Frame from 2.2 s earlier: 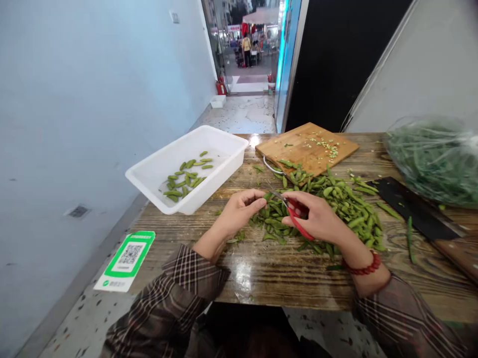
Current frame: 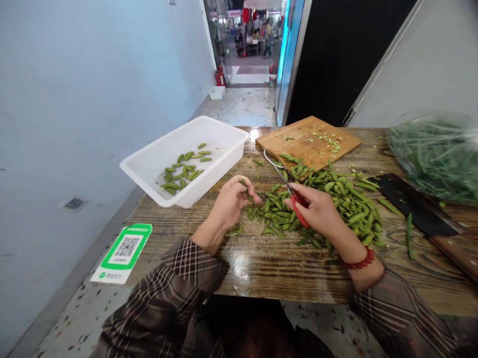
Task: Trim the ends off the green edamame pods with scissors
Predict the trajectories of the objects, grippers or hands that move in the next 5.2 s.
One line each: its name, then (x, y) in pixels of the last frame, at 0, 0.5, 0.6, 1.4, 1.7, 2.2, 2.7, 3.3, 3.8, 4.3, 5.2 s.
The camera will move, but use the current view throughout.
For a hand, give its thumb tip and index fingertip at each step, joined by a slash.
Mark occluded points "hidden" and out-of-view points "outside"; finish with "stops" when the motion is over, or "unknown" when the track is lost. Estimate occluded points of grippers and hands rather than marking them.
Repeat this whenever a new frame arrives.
red-handled scissors: (293, 197) (289, 202) (287, 203) (283, 208) (285, 205) (284, 205) (293, 197) (288, 204) (285, 205) (286, 203) (290, 202)
handful of green edamame pods: (249, 196) (259, 201) (256, 197) (256, 199) (256, 196) (259, 202) (257, 197) (253, 193) (256, 197) (249, 191) (249, 196)
left hand: (249, 190)/(250, 188) (266, 205)/(267, 204) (267, 200)/(265, 200) (272, 201)/(270, 202) (264, 190)/(258, 189) (269, 195)/(264, 197) (271, 199)/(268, 199) (266, 193)/(264, 193) (272, 199)/(271, 199) (261, 187)/(257, 186) (256, 185)/(254, 187)
right hand: (285, 203)/(283, 188) (281, 207)/(281, 192) (280, 210)/(279, 193) (278, 216)/(274, 202) (278, 213)/(276, 195) (276, 214)/(275, 198) (285, 202)/(285, 187) (280, 212)/(278, 193) (279, 215)/(275, 198) (279, 212)/(277, 194) (281, 207)/(281, 194)

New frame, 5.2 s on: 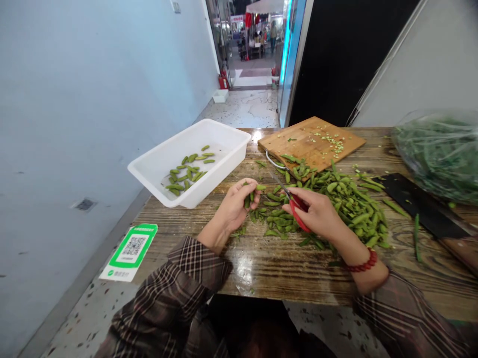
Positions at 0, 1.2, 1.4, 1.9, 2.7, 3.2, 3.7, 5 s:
left hand: (258, 186)/(256, 187) (269, 193)/(263, 191) (272, 197)/(268, 195) (272, 197)/(266, 196) (274, 198)/(266, 195) (269, 195)/(265, 196) (270, 218)/(272, 218) (268, 194)/(264, 195)
right hand: (284, 207)/(283, 194) (281, 213)/(279, 197) (279, 217)/(275, 198) (279, 214)/(277, 198) (279, 216)/(276, 199) (288, 201)/(289, 187) (287, 202)/(287, 187) (281, 211)/(279, 197)

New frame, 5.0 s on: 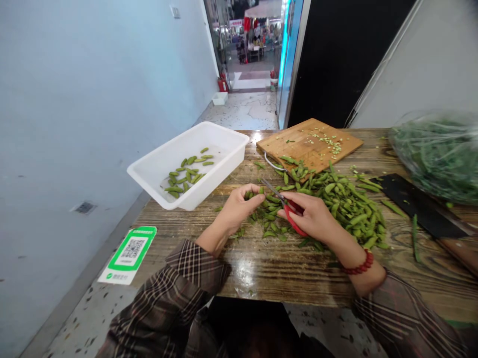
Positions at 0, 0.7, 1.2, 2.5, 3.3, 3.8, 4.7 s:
red-handled scissors: (286, 205) (285, 205) (286, 206) (301, 190) (285, 211) (283, 212) (285, 207)
handful of green edamame pods: hidden hidden hidden hidden (266, 203) (265, 207) (258, 188)
left hand: (267, 196)/(263, 196) (265, 192)/(262, 192) (264, 194)/(263, 191) (270, 220)/(273, 217) (273, 203)/(273, 198) (275, 205)/(273, 206) (257, 191)/(255, 190)
right hand: (280, 213)/(277, 199) (277, 216)/(275, 197) (277, 215)/(276, 198) (292, 195)/(292, 184) (280, 220)/(274, 201) (277, 222)/(271, 206) (278, 216)/(275, 200)

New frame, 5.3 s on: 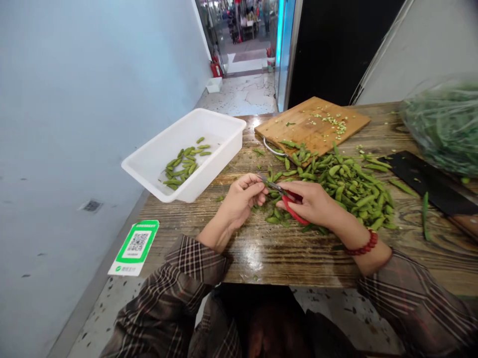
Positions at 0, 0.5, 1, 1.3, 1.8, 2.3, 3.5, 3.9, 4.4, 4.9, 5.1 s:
red-handled scissors: (285, 196) (295, 187) (292, 189) (289, 193) (286, 197) (287, 194) (295, 182) (294, 183) (284, 196) stops
handful of green edamame pods: (265, 187) (262, 192) (264, 200) (254, 182) (255, 189) (257, 182) hidden (262, 194) (253, 187) stops
left hand: (268, 186)/(263, 184) (264, 187)/(266, 189) (275, 209)/(274, 206) (265, 185)/(258, 182) (272, 192)/(267, 194) (262, 182)/(256, 181) (278, 202)/(286, 205) (277, 196)/(276, 197) (271, 186)/(268, 185) (272, 189)/(265, 191) (271, 189)/(263, 194)
right hand: (278, 206)/(274, 193) (286, 195)/(283, 181) (285, 195)/(281, 180) (282, 204)/(277, 187) (280, 209)/(275, 192) (279, 205)/(276, 187) (289, 189)/(285, 175) (287, 192)/(285, 175) (278, 208)/(274, 189) (281, 206)/(276, 192) (281, 207)/(277, 193)

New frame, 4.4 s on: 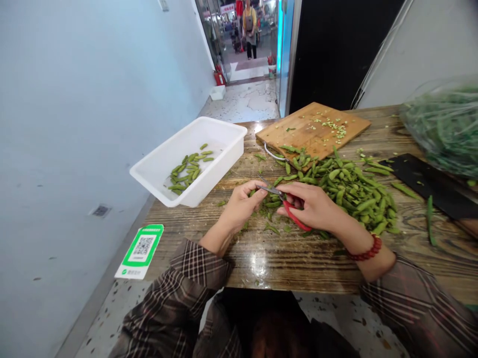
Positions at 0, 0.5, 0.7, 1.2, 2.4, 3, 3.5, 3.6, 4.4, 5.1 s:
red-handled scissors: (285, 200) (286, 200) (286, 199) (287, 196) (294, 191) (286, 201) (285, 203) (285, 203) stops
handful of green edamame pods: (254, 192) (253, 193) (253, 193) (258, 188) (271, 221) (252, 193) (255, 194) (255, 194) (253, 190) (258, 197)
left hand: (270, 191)/(269, 190) (271, 193)/(266, 195) (271, 193)/(264, 198) (264, 188)/(258, 185) (277, 234)/(282, 228) (269, 194)/(266, 193) (271, 197)/(267, 196) (270, 196)/(265, 196) (260, 183)/(252, 185) (267, 190)/(260, 189)
right hand: (278, 212)/(275, 193) (282, 210)/(277, 196) (281, 211)/(278, 197) (280, 207)/(278, 190) (286, 199)/(284, 185) (280, 214)/(275, 195) (281, 213)/(275, 200) (281, 213)/(275, 201) (280, 209)/(276, 191) (281, 208)/(278, 201)

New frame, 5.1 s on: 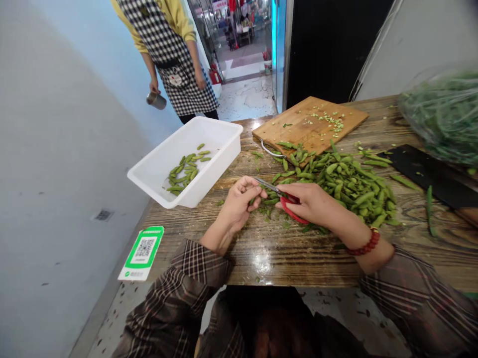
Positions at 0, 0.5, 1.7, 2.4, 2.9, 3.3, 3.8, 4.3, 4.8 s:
red-handled scissors: (283, 196) (289, 186) (283, 198) (284, 193) (284, 194) (281, 195) (302, 170) (298, 173) (293, 176)
handful of green edamame pods: (255, 195) (258, 196) (252, 192) (252, 187) (259, 189) (251, 190) (177, 140) hidden hidden
left hand: (263, 188)/(257, 187) (272, 197)/(273, 198) (270, 192)/(270, 192) (258, 183)/(253, 182) (265, 188)/(261, 188) (258, 183)/(254, 182) (194, 143)/(190, 139) (272, 181)/(271, 183) (270, 189)/(264, 189)
right hand: (279, 205)/(276, 198) (284, 193)/(280, 180) (278, 208)/(274, 195) (277, 205)/(275, 188) (276, 206)/(274, 188) (277, 203)/(275, 196) (295, 176)/(292, 166) (291, 179)/(289, 168) (286, 184)/(283, 172)

